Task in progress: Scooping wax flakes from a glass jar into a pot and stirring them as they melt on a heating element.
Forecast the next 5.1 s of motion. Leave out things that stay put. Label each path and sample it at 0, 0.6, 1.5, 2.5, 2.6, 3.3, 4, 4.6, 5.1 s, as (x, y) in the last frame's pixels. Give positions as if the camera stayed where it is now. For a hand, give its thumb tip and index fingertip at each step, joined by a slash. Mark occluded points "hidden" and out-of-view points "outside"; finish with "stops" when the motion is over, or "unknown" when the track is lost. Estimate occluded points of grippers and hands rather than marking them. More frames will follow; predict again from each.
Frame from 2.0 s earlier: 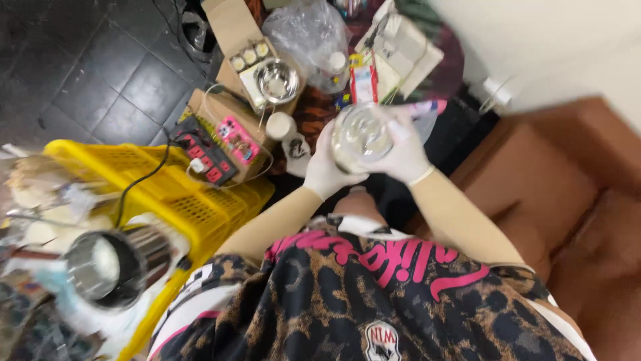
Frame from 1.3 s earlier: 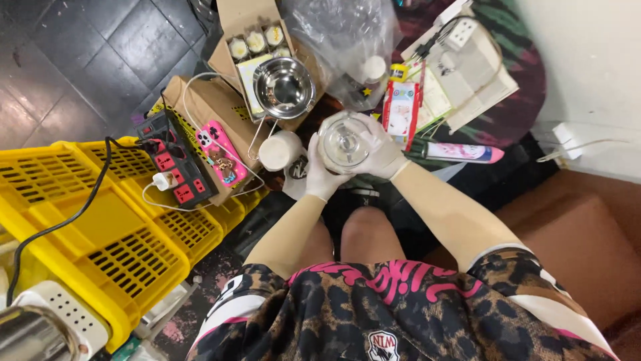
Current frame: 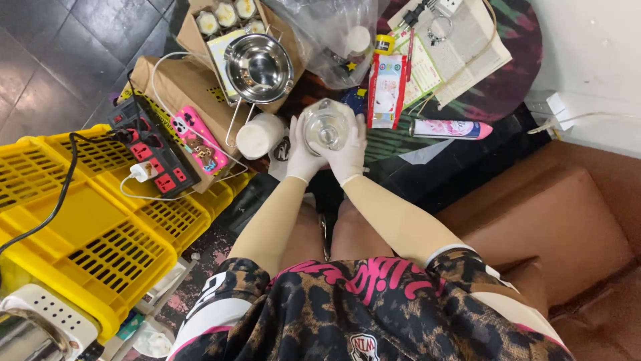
glass jar of wax flakes: (327, 128) (323, 124) (295, 139) (297, 144) (300, 146) (291, 146) (298, 152) stops
clear glass jar lid: (327, 129) (309, 126) (100, 199) (80, 219) (135, 213) (93, 221) (91, 235) outside outside
left hand: (336, 153)/(300, 114) (335, 152)/(300, 116) (334, 160)/(299, 123) (329, 155)/(288, 126) (328, 154)/(283, 128) (327, 170)/(287, 139) (334, 175)/(294, 136) (334, 173)/(294, 137) (341, 190)/(319, 167)
right hand: (313, 145)/(347, 111) (316, 146)/(345, 111) (310, 155)/(312, 131) (332, 136)/(336, 114) (342, 135)/(345, 118) (310, 161)/(314, 134) (312, 165)/(319, 139) (309, 157)/(322, 138) (343, 171)/(353, 134)

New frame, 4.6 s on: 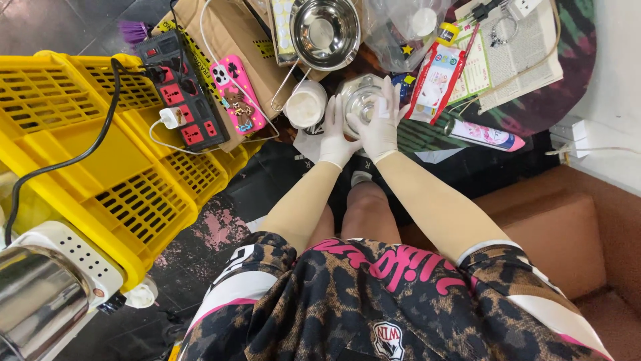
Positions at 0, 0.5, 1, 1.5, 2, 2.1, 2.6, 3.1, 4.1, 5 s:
small steel pot with wooden handle: hidden hidden outside outside (207, 146) (185, 160) (13, 199) outside outside outside
left hand: (368, 139)/(336, 95) (374, 158)/(354, 131) (353, 212)/(355, 193) (195, 182)/(188, 162) (131, 51)/(153, 21) (131, 75)/(137, 41) (120, 164)/(105, 143) (85, 182)/(35, 141) (45, 177)/outside (38, 180)/(20, 162)
right hand: (349, 118)/(368, 100) (388, 137)/(407, 100) (396, 153)/(391, 137) (367, 102)/(360, 110) (386, 56)/(383, 62) (365, 79)/(365, 82) (307, 113)/(312, 101) (254, 119)/(267, 105) (264, 84)/(283, 79) (297, 73)/(298, 88)

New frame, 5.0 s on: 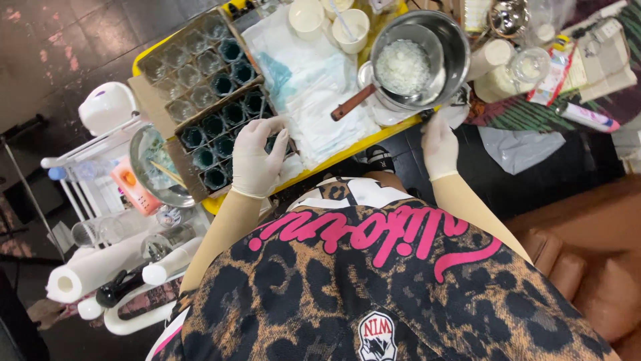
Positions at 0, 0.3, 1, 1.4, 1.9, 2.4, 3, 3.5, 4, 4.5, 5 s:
small steel pot with wooden handle: (407, 63) (407, 63) (407, 63) (407, 63) (407, 63) (407, 63) (419, 57) (416, 57) (414, 63) (411, 63) (408, 62)
thin metal stirring rod: (262, 108) (262, 108) (262, 108) (252, 121) (389, 72) (461, 57) (441, 43) (425, 69) (446, 60) (437, 46) (417, 64)
left hand: (286, 134)/(282, 121) (261, 139)/(258, 137) (215, 190)/(212, 184) (213, 183)/(208, 175) (262, 134)/(261, 125) (363, 115)/(356, 84) (362, 110)/(361, 94) stops
right hand: (431, 120)/(424, 132) (371, 151)/(379, 156) (268, 174)/(242, 168) (280, 176)/(257, 172) (418, 109)/(415, 102) (473, 46)/(465, 58) (446, 34)/(441, 38) (429, 66)/(423, 73) (451, 41)/(448, 52) (443, 37)/(435, 42) (423, 63)/(415, 67)

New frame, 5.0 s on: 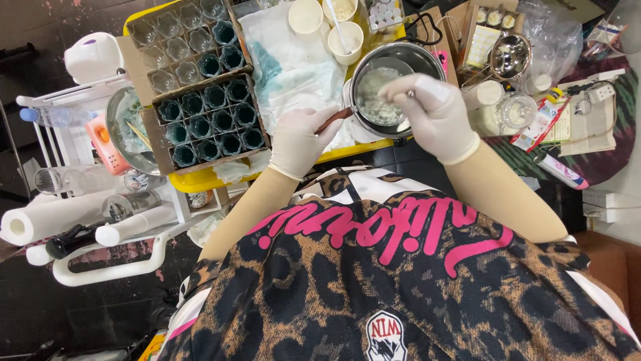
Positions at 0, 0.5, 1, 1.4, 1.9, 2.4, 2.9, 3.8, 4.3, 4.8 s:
thin metal stirring rod: (395, 94) (405, 106) (419, 100) (403, 95) (398, 87) (413, 98) (419, 107) (398, 95) (401, 100) (397, 115)
right hand: (399, 95)/(392, 96) (412, 104)/(404, 107) (427, 83)/(422, 92) (404, 93)/(400, 91) (403, 88)/(395, 92) (427, 84)/(419, 90) (429, 92)/(422, 98) (400, 95)/(395, 95) (408, 101)/(401, 106) (405, 111)/(399, 115)

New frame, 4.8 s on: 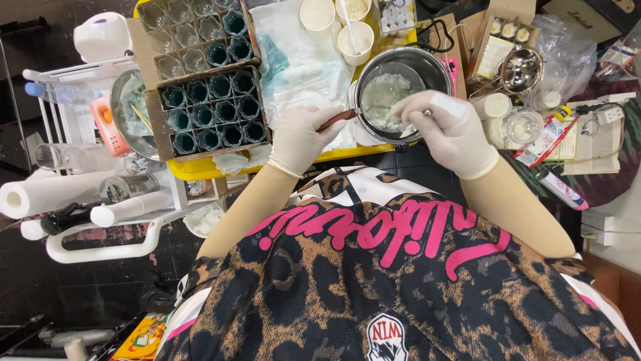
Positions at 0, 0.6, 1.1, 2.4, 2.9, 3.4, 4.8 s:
thin metal stirring rod: (407, 115) (409, 108) (409, 122) (421, 105) (415, 106) (406, 110) (424, 119)
right hand: (415, 112)/(409, 115) (416, 108)/(411, 111) (415, 120)/(409, 125) (422, 104)/(418, 105) (415, 109)/(412, 110) (407, 112)/(404, 113) (431, 106)/(425, 110)

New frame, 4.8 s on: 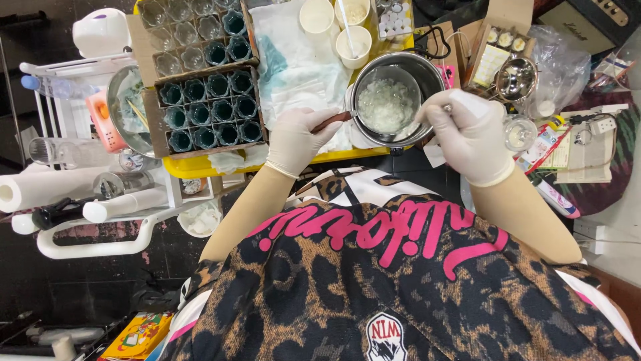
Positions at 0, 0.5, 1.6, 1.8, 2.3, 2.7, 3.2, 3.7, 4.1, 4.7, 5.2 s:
small steel pot with wooden handle: (388, 100) (385, 101) (385, 100) (387, 100) (392, 96) (396, 89) (395, 87) (392, 87) (390, 92) stops
thin metal stirring rod: (423, 118) (419, 104) (424, 102) (404, 113) (431, 102) (430, 84) (422, 87) (412, 97) (402, 116) (401, 114) (398, 111)
left hand: (338, 126)/(337, 113) (338, 125)/(337, 113) (337, 124)/(337, 114) (338, 125)/(339, 113) (343, 122)/(342, 110) (350, 116)/(347, 103) (348, 115)/(345, 102) (342, 115)/(342, 103) (338, 115)/(339, 104) stops
right hand: (430, 106)/(424, 110) (422, 91)/(419, 97) (429, 89)/(425, 95) (411, 107)/(404, 110) (443, 84)/(437, 94) (430, 85)/(429, 83) (420, 93)/(416, 92) (413, 103)/(410, 103) (406, 127)/(406, 129) (402, 118)/(400, 118) (397, 117)/(397, 118)

